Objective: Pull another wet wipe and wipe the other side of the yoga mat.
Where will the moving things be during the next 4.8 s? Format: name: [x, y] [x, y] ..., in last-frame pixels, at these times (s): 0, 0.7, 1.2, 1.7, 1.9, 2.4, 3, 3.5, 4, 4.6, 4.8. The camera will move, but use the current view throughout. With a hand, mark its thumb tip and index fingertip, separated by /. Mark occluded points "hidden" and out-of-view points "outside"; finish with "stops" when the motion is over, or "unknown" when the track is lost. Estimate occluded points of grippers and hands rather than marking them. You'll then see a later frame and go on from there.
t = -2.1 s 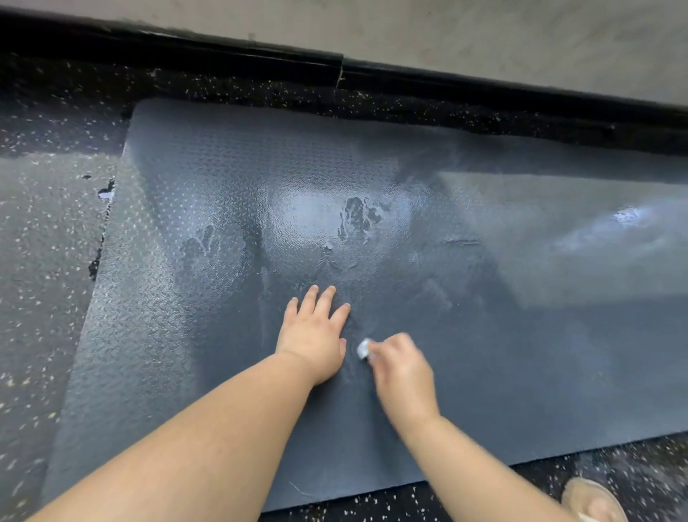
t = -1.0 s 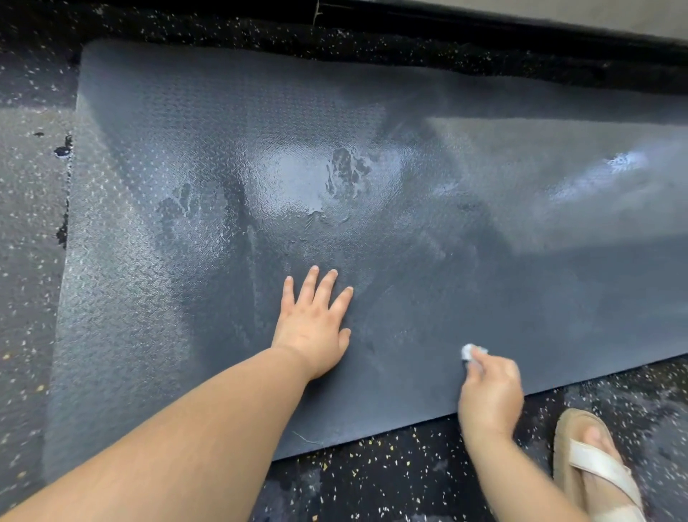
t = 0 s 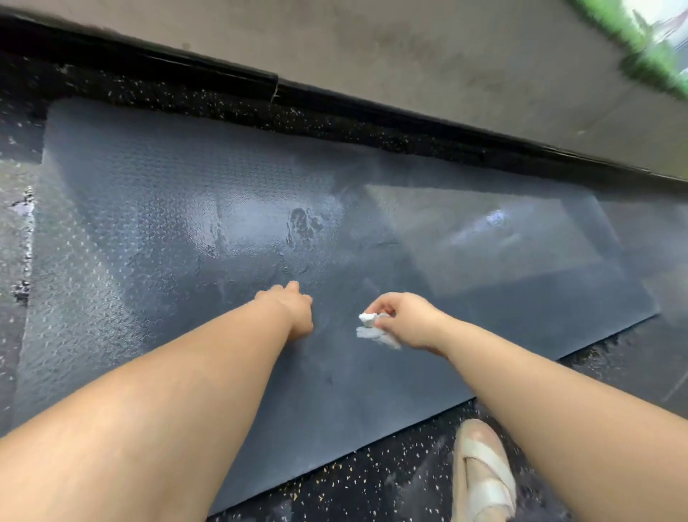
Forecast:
small crumpled white wet wipe: [374, 330] [368, 252] [371, 247] [321, 267] [386, 218] [352, 203] [331, 192] [304, 208] [273, 212] [263, 188] [329, 149]
left hand: [306, 313]/[304, 300] [308, 267]/[298, 245] [321, 264]/[309, 236] [309, 262]/[300, 236] [289, 259]/[277, 232] [272, 249]/[260, 222] [272, 252]/[260, 223] [253, 217]/[238, 198] [260, 219]/[240, 203] stops
right hand: [366, 316]/[366, 318] [376, 244]/[366, 236] [373, 250]/[371, 241] [330, 264]/[320, 263] [393, 221]/[388, 211] [360, 206]/[353, 195] [342, 196]/[333, 184] [315, 208]/[304, 201] [284, 212]/[273, 208] [275, 192]/[262, 188] [337, 155]/[328, 148]

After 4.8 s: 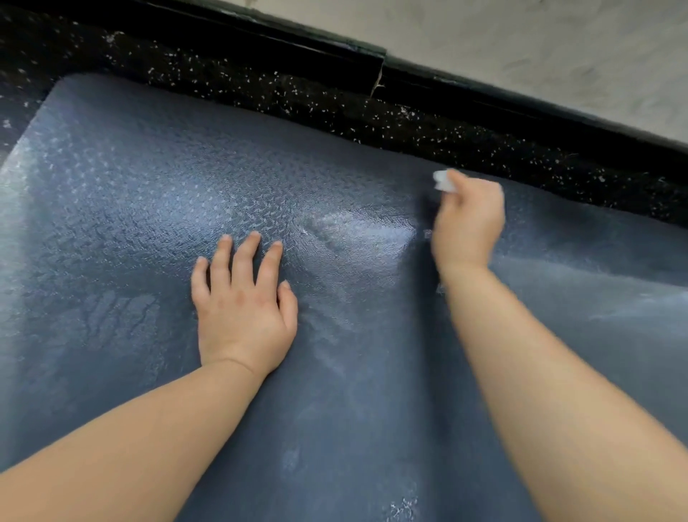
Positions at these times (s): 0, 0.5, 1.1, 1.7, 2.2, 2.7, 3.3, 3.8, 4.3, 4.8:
small crumpled white wet wipe: [443, 181] [327, 168] [311, 298] [272, 451] [277, 435] [392, 338] [436, 400] outside outside outside
left hand: [282, 282]/[267, 250] [282, 282]/[267, 250] [266, 283]/[264, 248] [263, 281]/[268, 242] [226, 462]/[224, 410] outside/[203, 464] outside/[196, 504] outside/[193, 518] outside outside
right hand: [454, 192]/[442, 178] [336, 164]/[325, 162] [329, 298]/[308, 289] [283, 445]/[267, 438] [297, 442]/[280, 437] [409, 347]/[398, 324] [451, 410]/[433, 386] outside outside outside

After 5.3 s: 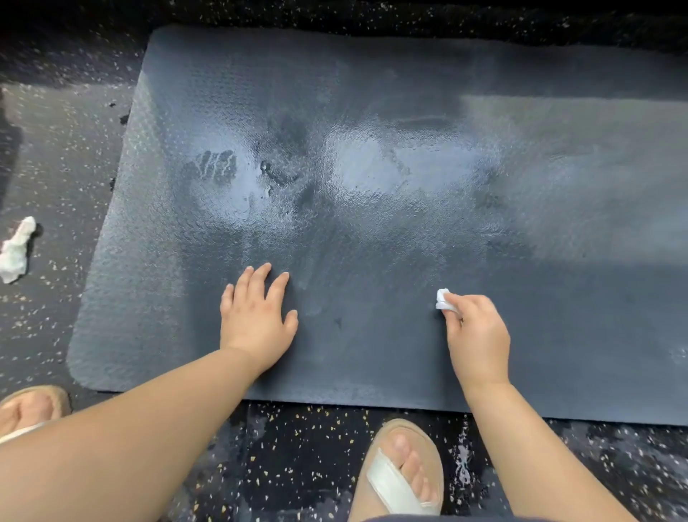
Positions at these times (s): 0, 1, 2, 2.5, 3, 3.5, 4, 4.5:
small crumpled white wet wipe: [445, 301] [332, 309] [422, 250] [384, 219] [267, 228] [281, 187] [366, 132] [413, 110]
left hand: [294, 302]/[281, 264] [236, 271]/[246, 240] [233, 279]/[238, 241] [242, 267]/[240, 235] [240, 241]/[239, 209] [244, 175]/[240, 153] [238, 171]/[235, 157] [236, 173]/[229, 158]
right hand: [448, 308]/[442, 298] [337, 287]/[332, 316] [424, 260]/[413, 257] [386, 224]/[383, 214] [271, 229]/[271, 227] [285, 196]/[280, 191] [372, 136]/[368, 131] [416, 105]/[416, 104]

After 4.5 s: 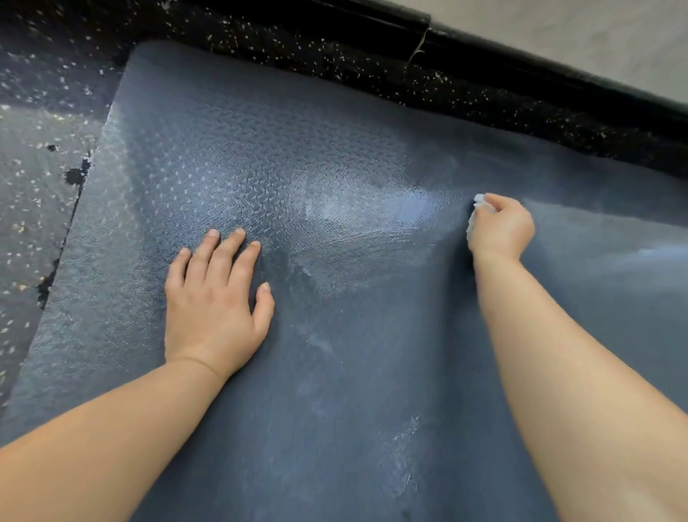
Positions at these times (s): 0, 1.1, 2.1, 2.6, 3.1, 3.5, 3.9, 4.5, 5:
small crumpled white wet wipe: [477, 210] [348, 152] [413, 119] [391, 107] [246, 118] [313, 123] [309, 85] [277, 72] [205, 45]
left hand: [262, 281]/[244, 248] [261, 281]/[245, 249] [260, 280]/[248, 252] [259, 282]/[248, 255] [258, 287]/[252, 259] [173, 281]/[170, 248] stops
right hand: [487, 208]/[479, 202] [350, 155]/[348, 158] [418, 122]/[413, 114] [399, 101]/[390, 94] [249, 120]/[244, 118] [326, 128]/[318, 124] [322, 88]/[306, 89] [279, 70]/[276, 72] [202, 47]/[195, 51]

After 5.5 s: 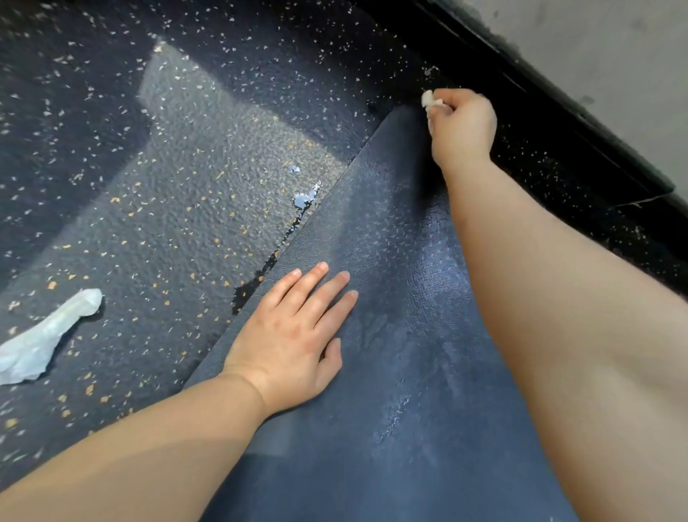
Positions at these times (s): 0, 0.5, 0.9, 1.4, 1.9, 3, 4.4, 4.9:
small crumpled white wet wipe: [431, 101] [422, 133] [387, 234] [347, 358] [351, 413] [455, 289] [368, 161] [376, 179]
left hand: [332, 335]/[339, 295] [333, 335]/[335, 295] [329, 330]/[321, 298] [328, 332]/[321, 296] [330, 335]/[328, 297] [320, 337]/[328, 297] [275, 404]/[302, 352] [273, 406]/[301, 354]
right hand: [431, 104]/[425, 97] [419, 127]/[418, 128] [386, 233]/[381, 223] [359, 357]/[347, 348] [358, 416]/[348, 405] [459, 290]/[453, 280] [374, 165]/[367, 166] [375, 177]/[372, 171]

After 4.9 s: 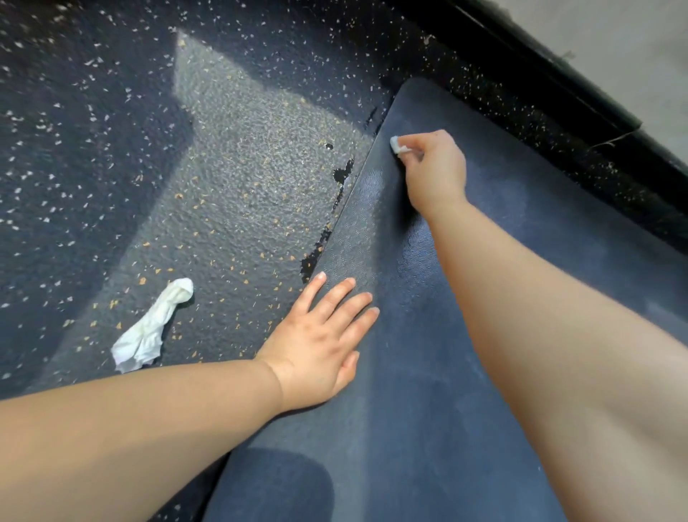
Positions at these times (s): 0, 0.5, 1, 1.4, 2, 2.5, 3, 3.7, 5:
small crumpled white wet wipe: [399, 146] [419, 207] [349, 363] [376, 351] [444, 324] [434, 328] [369, 452] [326, 379] [287, 447]
left hand: [349, 355]/[360, 310] [327, 384]/[347, 335] [283, 437]/[317, 393] [296, 431]/[326, 384] [294, 431]/[325, 384] [307, 432]/[322, 382] [301, 432]/[322, 386] [261, 437]/[292, 414] [310, 370]/[319, 345]
right hand: [399, 144]/[393, 139] [421, 208]/[415, 196] [362, 366]/[350, 359] [386, 360]/[374, 348] [448, 329]/[440, 325] [444, 338]/[440, 319] [380, 458]/[368, 444] [335, 385]/[326, 375] [304, 449]/[294, 439]

